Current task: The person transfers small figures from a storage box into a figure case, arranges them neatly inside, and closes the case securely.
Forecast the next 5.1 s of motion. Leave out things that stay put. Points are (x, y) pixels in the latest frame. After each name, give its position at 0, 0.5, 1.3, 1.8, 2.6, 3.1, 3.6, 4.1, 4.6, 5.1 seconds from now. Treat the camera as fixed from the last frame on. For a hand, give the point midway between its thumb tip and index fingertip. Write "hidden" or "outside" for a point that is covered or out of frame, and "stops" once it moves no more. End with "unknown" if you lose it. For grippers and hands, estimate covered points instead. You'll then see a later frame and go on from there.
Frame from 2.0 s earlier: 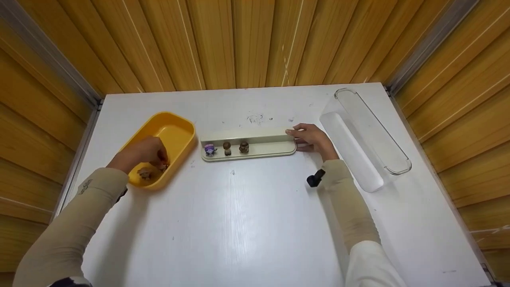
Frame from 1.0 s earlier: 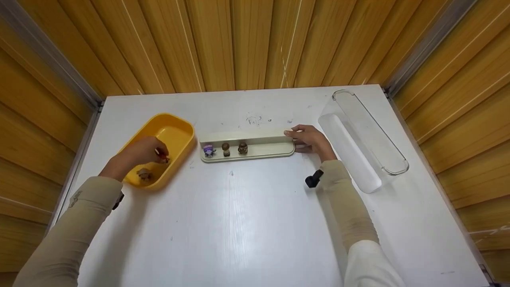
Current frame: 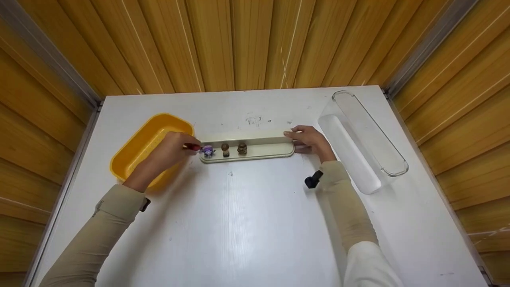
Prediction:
red and black mini figure: (195, 148) (213, 149) (230, 149) (242, 150) (254, 151) (258, 152) (261, 153) (264, 149) hidden hidden
left hand: (204, 153) (219, 152) (236, 153) (248, 154) (261, 156) (264, 156) (268, 158) (270, 153) (273, 151) (272, 149)

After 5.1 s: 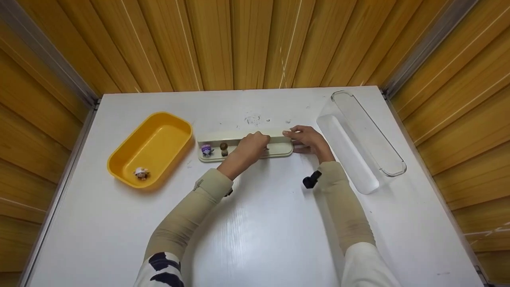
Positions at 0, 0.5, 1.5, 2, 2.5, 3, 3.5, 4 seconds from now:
left hand: (271, 149) (271, 149) (246, 143) (201, 144) (160, 174) (150, 177) stops

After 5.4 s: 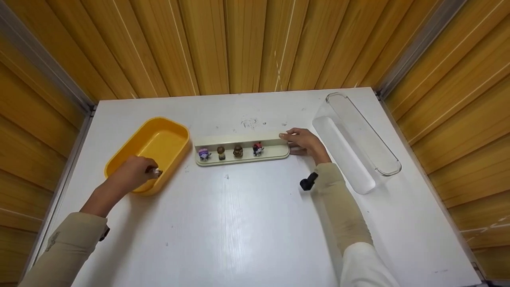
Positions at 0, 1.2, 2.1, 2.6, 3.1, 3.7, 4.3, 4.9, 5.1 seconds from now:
white mini figure: (155, 171) (165, 170) (173, 171) (181, 169) (184, 169) (193, 166) (201, 162) (204, 162) (205, 161)
left hand: (163, 177) (169, 174) (180, 176) (187, 174) (192, 174) (200, 171) (208, 169) (210, 166) (212, 167)

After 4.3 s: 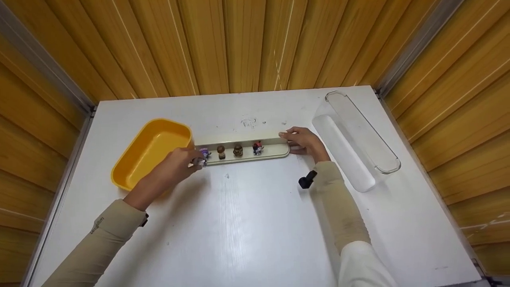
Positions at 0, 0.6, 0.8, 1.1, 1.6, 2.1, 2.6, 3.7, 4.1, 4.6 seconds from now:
white mini figure: (202, 162) (204, 161) (206, 161) (209, 162) (220, 161) (248, 157) (258, 156) (271, 150) (274, 148) (274, 147)
left hand: (208, 168) (210, 166) (212, 167) (216, 165) (228, 164) (253, 160) (265, 159) (278, 152) (280, 149) (281, 148)

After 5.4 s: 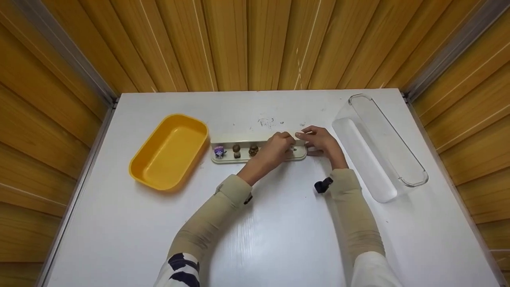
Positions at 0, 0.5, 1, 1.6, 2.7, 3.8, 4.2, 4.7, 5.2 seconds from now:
left hand: (296, 150) (297, 151) (299, 150) (297, 149) (297, 147) (296, 145) (285, 141) (248, 143) (225, 152)

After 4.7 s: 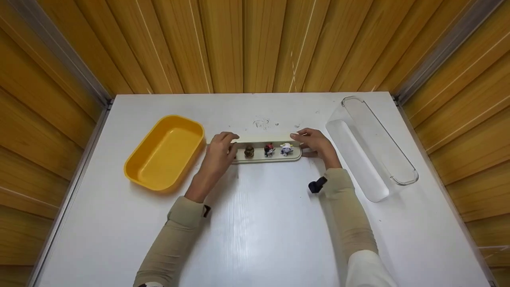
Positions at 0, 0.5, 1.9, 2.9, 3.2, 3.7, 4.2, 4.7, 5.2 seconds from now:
clear plastic case cover: (372, 147) (372, 147) (372, 147) (373, 146) (372, 146) (370, 146) (368, 146) (359, 146) (345, 138)
left hand: (244, 143) (221, 152) (215, 139) (219, 141) stops
right hand: (297, 137) (297, 136) (302, 136) (365, 127) (368, 130) (363, 129) (360, 130) (351, 131) (338, 125)

